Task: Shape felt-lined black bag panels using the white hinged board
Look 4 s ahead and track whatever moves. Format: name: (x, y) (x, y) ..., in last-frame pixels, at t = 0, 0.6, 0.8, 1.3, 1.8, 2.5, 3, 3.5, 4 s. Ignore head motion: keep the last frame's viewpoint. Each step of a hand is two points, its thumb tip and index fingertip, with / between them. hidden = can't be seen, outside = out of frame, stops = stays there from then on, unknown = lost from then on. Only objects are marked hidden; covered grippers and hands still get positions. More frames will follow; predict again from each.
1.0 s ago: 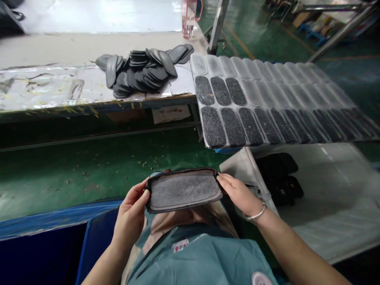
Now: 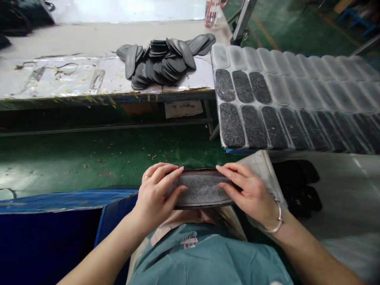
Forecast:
black bag with gray felt-lined panel: (201, 190) (200, 188) (201, 188) (203, 189) (205, 188) (208, 188) (208, 187) (199, 191) (190, 190)
left hand: (181, 187)/(185, 171) (180, 174)/(196, 173) (181, 177)/(195, 173) (186, 188)/(199, 174) (185, 186)/(200, 171) (189, 186)/(204, 172) (191, 186)/(205, 172) (165, 182)/(179, 174) (167, 184)/(176, 178)
right hand: (223, 185)/(217, 169) (221, 170)/(206, 171) (222, 171)/(206, 172) (218, 178)/(206, 172) (222, 177)/(210, 172) (228, 177)/(219, 171) (234, 176)/(223, 170) (224, 176)/(209, 166) (211, 181)/(198, 173)

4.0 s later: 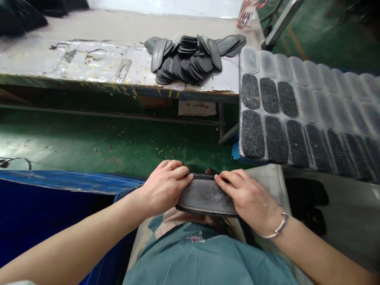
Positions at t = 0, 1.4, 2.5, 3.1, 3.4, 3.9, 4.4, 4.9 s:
black bag with gray felt-lined panel: (206, 195) (218, 197) (213, 193) (212, 192) (211, 191) (211, 191) stops
left hand: (184, 184)/(193, 180) (192, 190)/(198, 176) (202, 209)/(200, 213) (201, 210)/(214, 206) (197, 218)/(211, 210) (196, 217)/(211, 209) (201, 217)/(214, 209) (206, 229)/(219, 211)
right hand: (228, 189)/(215, 179) (246, 190)/(237, 183) (225, 212)/(229, 217) (225, 210)/(230, 216) (229, 210)/(235, 207) (238, 213)/(240, 217) (236, 210)/(255, 185) (239, 216)/(259, 184)

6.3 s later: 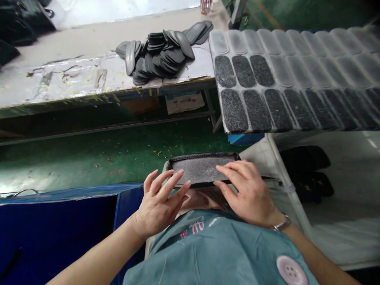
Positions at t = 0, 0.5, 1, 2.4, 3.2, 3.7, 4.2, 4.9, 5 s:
left hand: (182, 195)/(190, 184) (179, 185)/(178, 188) (179, 186)/(177, 192) (180, 184)/(177, 183) stops
right hand: (220, 182)/(218, 166) (193, 186)/(203, 188) (194, 184)/(201, 185) (265, 181)/(259, 171) (247, 167)/(239, 166) (246, 168)/(243, 172) (248, 168)/(242, 168) (233, 176)/(235, 164) (233, 176)/(234, 164)

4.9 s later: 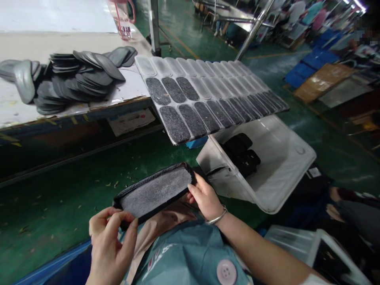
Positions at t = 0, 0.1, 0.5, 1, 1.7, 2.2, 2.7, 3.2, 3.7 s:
black bag with gray felt-lined panel: (156, 192) (155, 192) (157, 192) (158, 190) (166, 188) (168, 189) (171, 189) (169, 192) (162, 194)
left hand: (134, 222)/(130, 223) (135, 222)/(130, 223) (134, 221)/(131, 224) (133, 222)/(132, 223) (171, 170)/(175, 163) (171, 167)/(181, 166) (171, 171)/(183, 165) (172, 173)/(182, 169) (175, 165)/(174, 169)
right hand: (188, 184)/(188, 171) (188, 184)/(188, 172) (193, 176)/(187, 175) (194, 161)/(184, 163) (178, 162)/(172, 167) (183, 166)/(175, 165) (184, 165)/(175, 166) (181, 165)/(184, 171) (184, 165)/(183, 171)

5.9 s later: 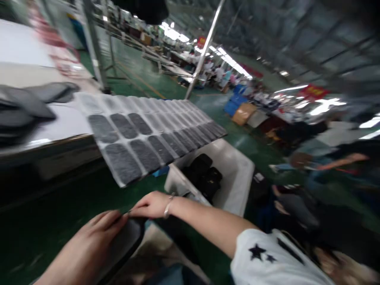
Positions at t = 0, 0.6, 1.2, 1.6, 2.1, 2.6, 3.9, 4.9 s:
black bag with gray felt-lined panel: (119, 245) (89, 271) (97, 265) (94, 269) (95, 267) (93, 268) (93, 270) (97, 267)
left hand: (142, 213)/(153, 196) (67, 252)/(91, 233) outside outside outside outside outside outside
right hand: (128, 221)/(134, 220) (127, 220)/(134, 219) (119, 222)/(133, 220) (120, 221)/(134, 221) (123, 219)/(132, 220) (123, 220)/(133, 221) (122, 221)/(131, 221) (124, 218)/(131, 221)

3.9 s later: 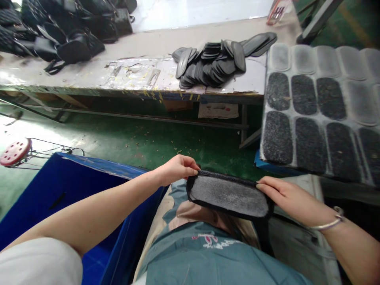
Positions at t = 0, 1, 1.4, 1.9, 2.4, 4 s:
left hand: (203, 175)/(201, 172) (198, 174)/(200, 170) (203, 174)/(200, 173) (196, 175)/(198, 169) (182, 183)/(190, 174) (200, 199)/(189, 178)

